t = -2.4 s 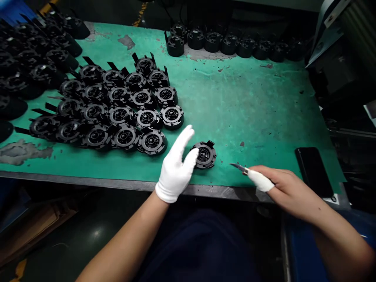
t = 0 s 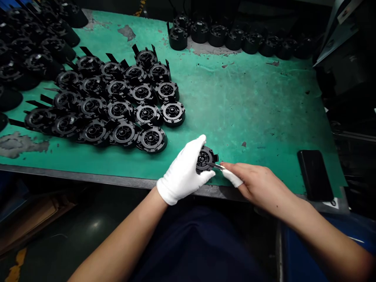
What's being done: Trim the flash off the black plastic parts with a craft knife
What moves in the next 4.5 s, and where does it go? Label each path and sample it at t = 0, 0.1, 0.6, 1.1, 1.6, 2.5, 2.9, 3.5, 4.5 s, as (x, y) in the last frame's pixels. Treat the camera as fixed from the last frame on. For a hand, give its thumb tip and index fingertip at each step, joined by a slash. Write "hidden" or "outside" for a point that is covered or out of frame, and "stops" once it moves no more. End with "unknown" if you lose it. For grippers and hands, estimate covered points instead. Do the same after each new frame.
craft knife: (220, 167) (217, 169) (216, 168) (213, 180) (190, 199) (246, 167) (218, 177) (222, 169) (223, 168)
round black plastic part: (205, 160) (206, 159) (206, 159) (200, 162) (199, 162) (195, 160) (198, 160) stops
left hand: (213, 172)/(207, 137) (213, 171)/(208, 136) (213, 176)/(213, 138) (206, 173)/(194, 144) (209, 174)/(192, 144) (186, 163)/(178, 137) (209, 173)/(196, 139) (210, 170)/(195, 138) (212, 172)/(197, 138)
right hand: (236, 179)/(219, 167) (235, 179)/(219, 168) (235, 174)/(216, 170) (220, 201)/(206, 185) (192, 227)/(187, 226) (245, 178)/(236, 165) (230, 186)/(217, 174) (234, 179)/(224, 168) (233, 179)/(224, 168)

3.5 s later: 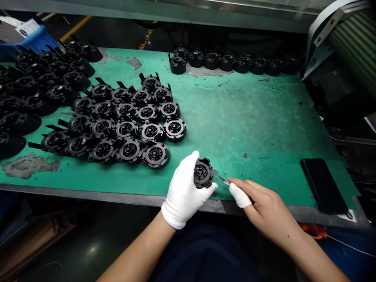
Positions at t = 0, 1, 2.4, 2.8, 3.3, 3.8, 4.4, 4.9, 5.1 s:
craft knife: (226, 183) (227, 181) (231, 185) (230, 184) (221, 179) (220, 175) (236, 213) (216, 216) (214, 213)
round black plastic part: (203, 173) (203, 174) (202, 174) (202, 173) (203, 172) (203, 171) (209, 216) (206, 212) (207, 210)
left hand: (214, 183)/(198, 153) (216, 186)/(199, 153) (208, 187)/(193, 156) (216, 192)/(193, 156) (214, 180)/(194, 152) (213, 179)/(195, 152) (195, 203)/(205, 179) (208, 210)/(206, 203) (202, 207)/(205, 202)
right hand: (239, 193)/(228, 182) (238, 192)/(228, 181) (234, 199)/(223, 186) (232, 196)/(222, 187) (236, 186)/(224, 176) (237, 182)/(223, 174) (212, 236)/(208, 200) (227, 227)/(214, 228) (222, 218)/(217, 236)

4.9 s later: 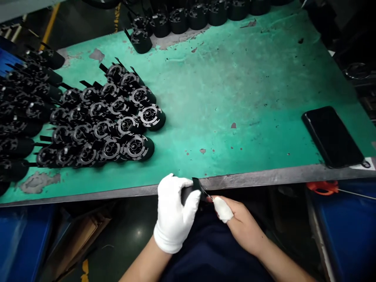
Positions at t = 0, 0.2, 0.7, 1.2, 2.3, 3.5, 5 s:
craft knife: (207, 195) (206, 192) (206, 192) (214, 197) (207, 195) (205, 191) (201, 190)
round black plastic part: (192, 193) (192, 194) (191, 197) (189, 194) (184, 217) (188, 199) (183, 194)
left hand: (195, 191)/(192, 186) (190, 189)/(191, 185) (187, 193)/(191, 186) (185, 188)/(188, 184) (199, 273)/(176, 183) (200, 196)/(190, 177) (193, 191)/(182, 175)
right hand: (218, 203)/(207, 205) (212, 196)/(211, 212) (211, 192)/(211, 209) (211, 206)/(203, 189) (192, 211)/(182, 190) (211, 195)/(199, 199) (206, 194)/(198, 203)

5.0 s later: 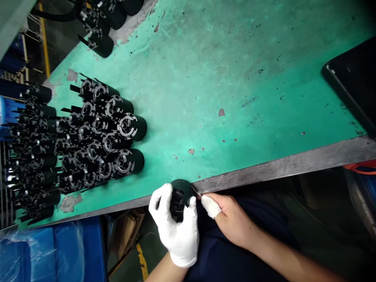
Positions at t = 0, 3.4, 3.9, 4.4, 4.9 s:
craft knife: (198, 194) hidden hidden (224, 145) (209, 177)
round black plastic part: (182, 200) (145, 150) stops
round black plastic part: hidden (47, 235) (18, 195) hidden hidden
round black plastic part: hidden hidden hidden (144, 185) (182, 167)
left hand: (188, 199)/(169, 188) (67, 228)/(26, 240) (12, 188)/(6, 188) (146, 229)/(113, 204) (203, 171)/(168, 148)

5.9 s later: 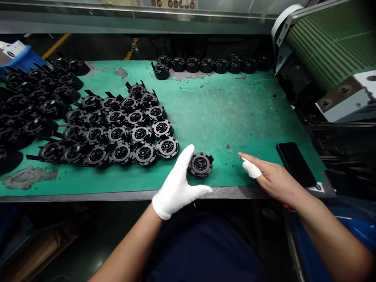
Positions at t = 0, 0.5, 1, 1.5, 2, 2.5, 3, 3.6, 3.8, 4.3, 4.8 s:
craft knife: (243, 159) (218, 160) (226, 147) (217, 164) (223, 165) (217, 160) (213, 183) (212, 183) (213, 182) (215, 180) (207, 178)
round black plastic part: (201, 164) (201, 164) (200, 165) (199, 165) (199, 169) (196, 175) (200, 175) stops
left hand: (211, 187)/(194, 145) (213, 173)/(195, 148) (193, 164)/(194, 146) (211, 176)/(196, 149) (213, 180)/(191, 156) (211, 200)/(184, 163) (221, 195)/(199, 159) (214, 190)/(204, 158) (215, 189)/(205, 158) (213, 193)/(208, 163) (212, 193)/(202, 155)
right hand: (251, 170)/(238, 156) (235, 163)/(221, 156) (242, 154)/(228, 148) (232, 167)/(221, 161) (218, 177)/(217, 166) (224, 172)/(214, 161) (231, 198)/(218, 182) (232, 206)/(220, 183) (230, 206)/(220, 184) (233, 194)/(220, 183) (226, 185)/(213, 175)

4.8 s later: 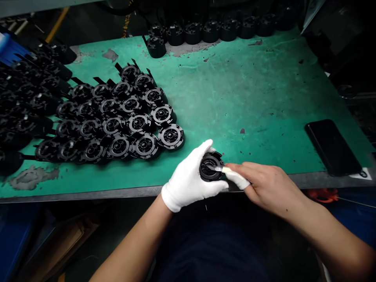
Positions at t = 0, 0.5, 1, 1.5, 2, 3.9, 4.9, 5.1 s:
craft knife: (219, 168) (221, 168) (225, 173) (226, 175) (226, 178) (231, 178) (231, 161) (235, 169)
left hand: (227, 186)/(213, 143) (228, 182)/(213, 143) (230, 181)/(213, 142) (231, 183)/(213, 144) (230, 184)/(215, 143) (229, 186)/(217, 146) (229, 199)/(193, 158) (232, 187)/(209, 147)
right hand: (244, 176)/(226, 165) (250, 181)/(231, 165) (240, 188)/(231, 189) (239, 188)/(227, 184) (246, 189)/(233, 190) (259, 183)/(243, 180) (247, 172)/(229, 158) (258, 185)/(239, 167)

